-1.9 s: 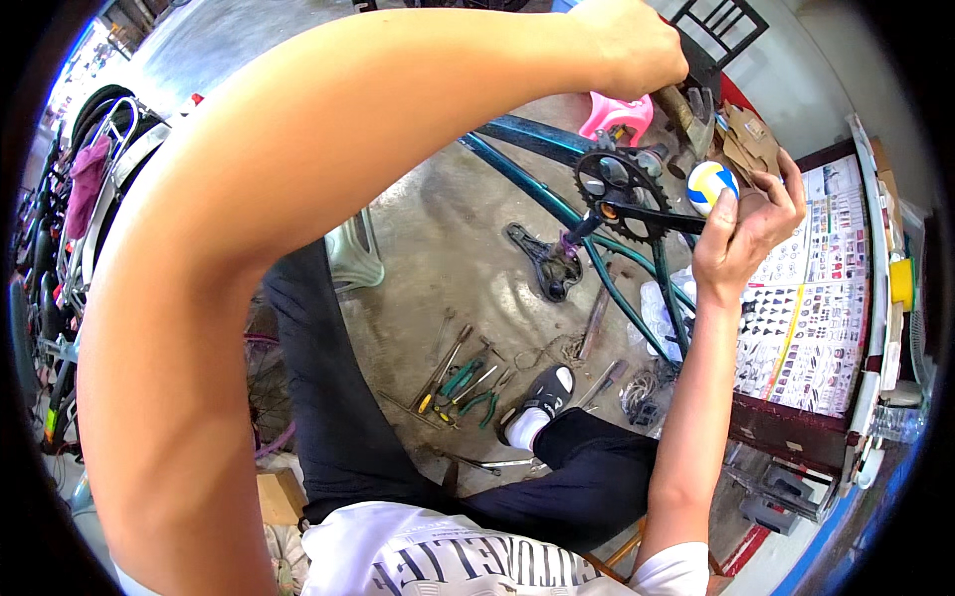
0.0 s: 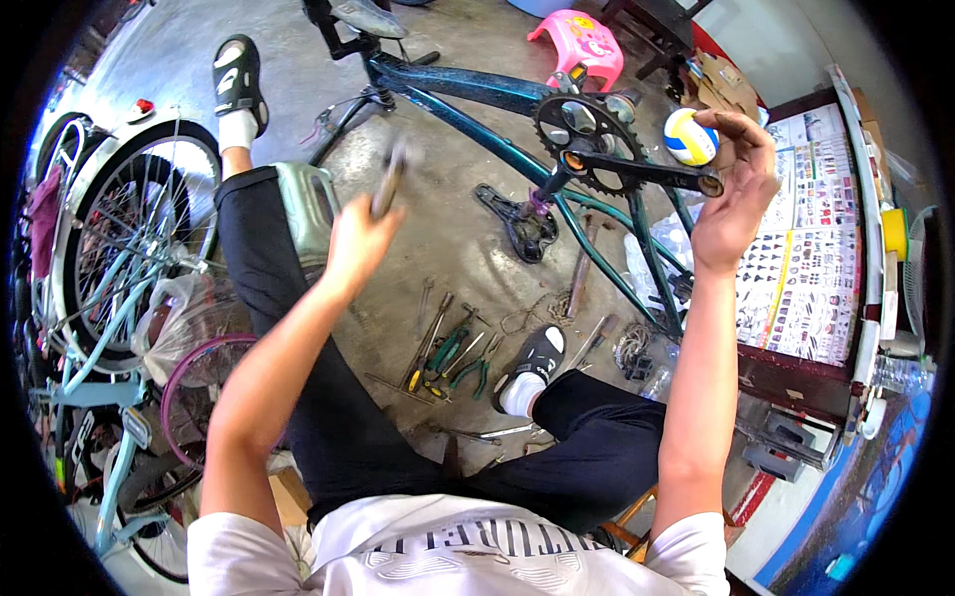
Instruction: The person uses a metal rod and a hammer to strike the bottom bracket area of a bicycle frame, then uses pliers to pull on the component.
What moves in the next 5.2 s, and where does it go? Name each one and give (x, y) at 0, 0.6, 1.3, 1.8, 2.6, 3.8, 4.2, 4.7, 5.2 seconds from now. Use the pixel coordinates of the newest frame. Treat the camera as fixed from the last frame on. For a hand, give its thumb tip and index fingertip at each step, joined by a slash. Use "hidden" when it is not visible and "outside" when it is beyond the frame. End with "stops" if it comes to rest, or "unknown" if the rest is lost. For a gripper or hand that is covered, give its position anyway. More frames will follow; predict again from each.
claw hammer with wooden handle: (391, 179) (436, 284) (437, 282) (440, 287) (435, 294) (431, 294) (431, 294) (426, 294) (404, 282)
left hand: (401, 210)/(378, 217) (433, 303)/(416, 297) (435, 299)/(417, 296) (436, 304)/(416, 299) (436, 308)/(416, 304) (435, 310)/(412, 305) (434, 312)/(411, 306) (430, 310)/(409, 307) (404, 302)/(398, 295)
right hand: (754, 160)/(719, 117) (630, 118)/(632, 100) (647, 107)/(642, 111) (648, 119)/(644, 124) (635, 128)/(642, 130) (653, 156)/(654, 149) (656, 148)/(652, 146) (657, 137)/(642, 134) (636, 149)/(641, 133)

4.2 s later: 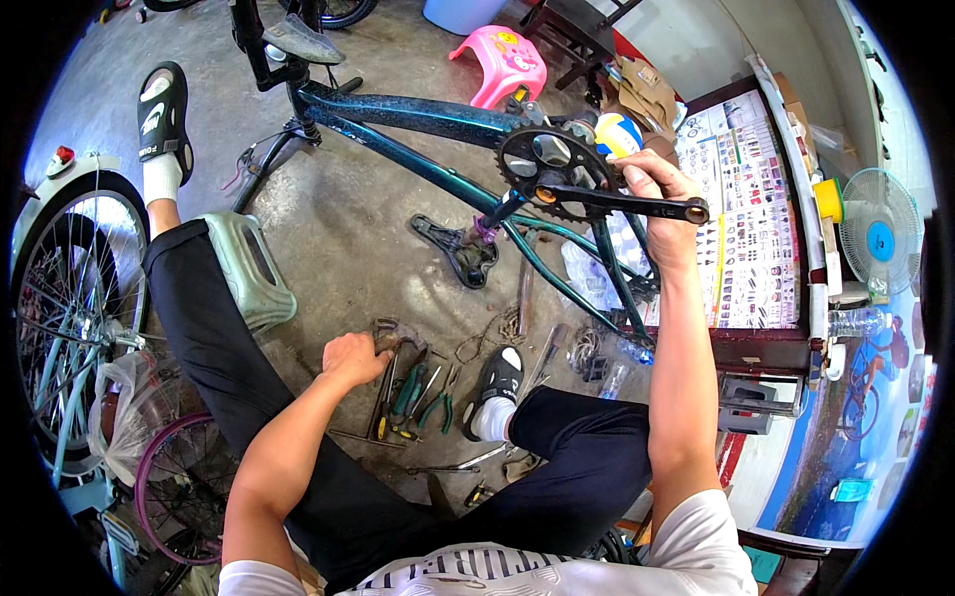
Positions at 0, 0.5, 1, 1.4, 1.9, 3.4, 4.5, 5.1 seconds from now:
claw hammer with wooden handle: (382, 338) (376, 338) (349, 328) (345, 329) (344, 327) (343, 342) (336, 337) hidden
black crank arm with chainring: (576, 183) (575, 182) (569, 168) (570, 168) (567, 168) (551, 161) (561, 163) (561, 163)
left hand: (389, 356)/(363, 354) (384, 355)/(360, 355) (354, 350)/(345, 343) (350, 344)/(342, 337) (353, 344)/(344, 338) (341, 342)/(330, 338) (334, 352)/(321, 341) (348, 372)/(340, 362)
right hand: (621, 170)/(614, 167) (623, 160)/(605, 157) (600, 172)/(603, 155) (596, 150)/(600, 143) (600, 146)/(600, 134) (598, 212)/(608, 213) (680, 428)/(686, 415) (469, 565)/(471, 560)

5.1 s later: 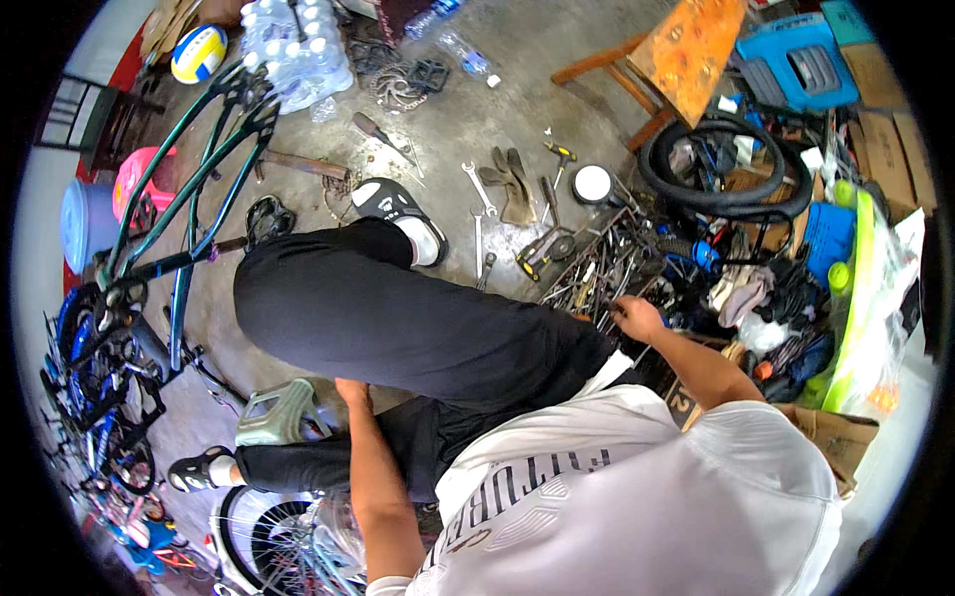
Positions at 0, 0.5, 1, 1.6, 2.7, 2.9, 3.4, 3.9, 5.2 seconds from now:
long round metal rod (file): hidden hidden hidden hidden (125, 290) (131, 289) (138, 295) (122, 287) (96, 277)
left hand: (354, 355)/(352, 355) (344, 361)/(341, 355) (356, 345)/(363, 345) (161, 424)/(142, 399) (167, 323)/(159, 323) (171, 324)/(165, 323) (179, 325)/(177, 327) (167, 320)/(167, 320) (154, 305)/(158, 307)
right hand: (615, 316)/(615, 306) (576, 312)/(581, 318) (672, 308)/(675, 307) (173, 349)/(173, 338) (76, 307)/(82, 287) (77, 304)/(80, 292) (77, 312)/(80, 300) stops

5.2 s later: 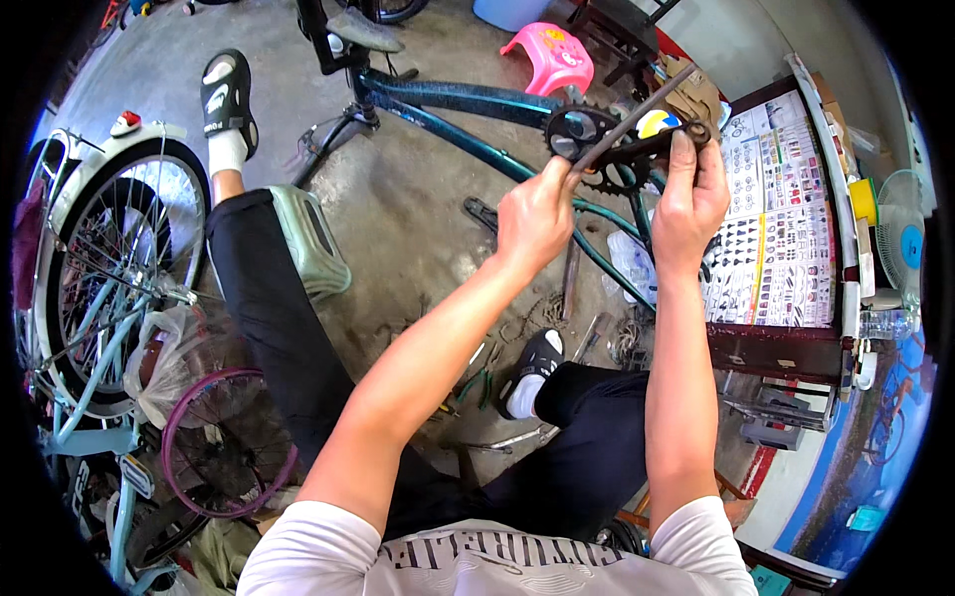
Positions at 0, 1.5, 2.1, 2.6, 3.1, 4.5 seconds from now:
long round metal rod (file): (630, 121) (621, 122) (639, 117) (602, 139) (600, 146) (560, 231)
left hand: (567, 190)/(557, 189) (557, 186)/(551, 185) (584, 166)/(570, 169) (545, 203)/(531, 197) (547, 195)/(533, 190) (493, 272)/(481, 268)
right hand: (678, 137)/(673, 150) (675, 131)/(666, 145) (676, 136)/(667, 145) (675, 140)/(669, 145) (671, 147)/(668, 153) (652, 154)/(668, 119)

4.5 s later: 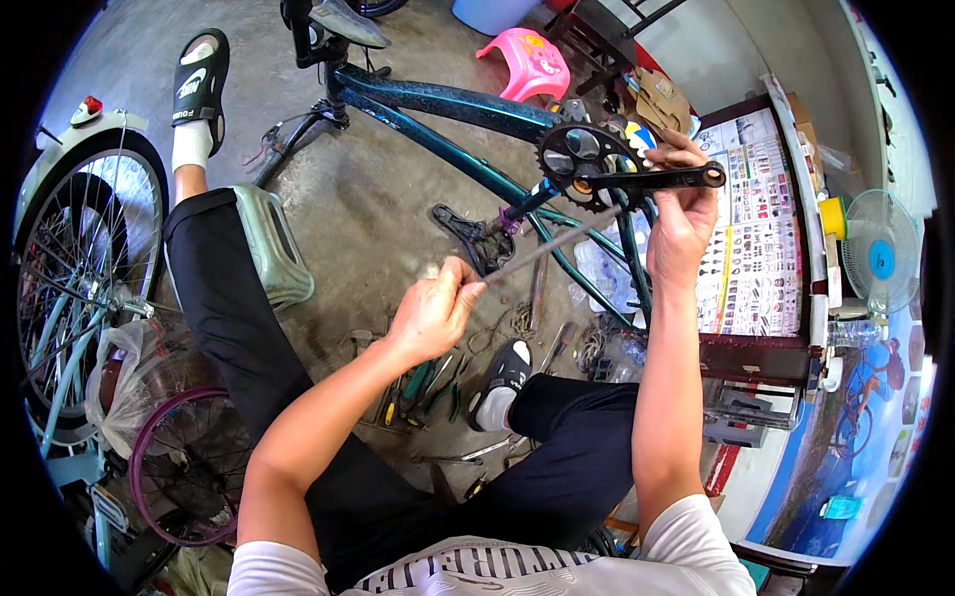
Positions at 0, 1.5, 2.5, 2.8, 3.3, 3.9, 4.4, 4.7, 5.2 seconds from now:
long round metal rod (file): (549, 246) (522, 212) (647, 163) (629, 173) (622, 175) (647, 170) (611, 176) (643, 172) (472, 231)
left hand: (479, 286)/(465, 281) (454, 263)/(446, 257) (551, 187)/(549, 174) (535, 192)/(513, 187) (531, 191)/(511, 185) (545, 196)/(526, 190) (530, 197)/(514, 193) (532, 196)/(517, 193) (402, 273)/(391, 281)
right hand: (654, 176)/(674, 143) (695, 169)/(707, 142) (687, 178)/(704, 168) (691, 189)/(704, 177) (687, 192)/(702, 183) (692, 182)/(706, 174) (689, 188)/(702, 177) (684, 184)/(698, 178) (688, 207)/(698, 163)

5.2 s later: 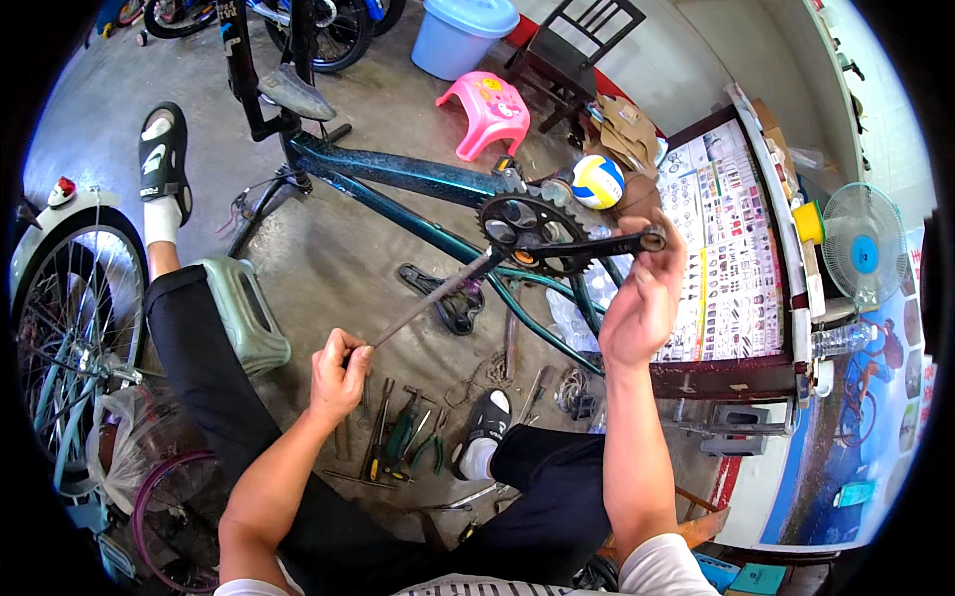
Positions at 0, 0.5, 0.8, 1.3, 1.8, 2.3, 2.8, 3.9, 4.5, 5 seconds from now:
long round metal rod (file): (430, 299) (434, 304) (417, 283) (425, 276) (530, 250) (606, 214) (430, 281) (392, 255) (394, 259) (375, 271)
left hand: (366, 345)/(356, 353) (374, 345)/(364, 351) (361, 333)/(352, 343) (363, 329)/(354, 338) (450, 290)/(438, 288) (518, 256)/(491, 258) (362, 337)/(355, 343) (338, 310)/(330, 320) (343, 309)/(332, 318) (335, 325)/(327, 338)
right hand: (638, 263)/(647, 213) (590, 224)/(590, 231) (597, 221)/(596, 238) (644, 225)/(619, 217) (632, 238)/(657, 211) (631, 234)/(652, 208) (587, 238)/(591, 211) (579, 222)/(589, 206) (579, 222)/(577, 205) (614, 251)/(616, 197)

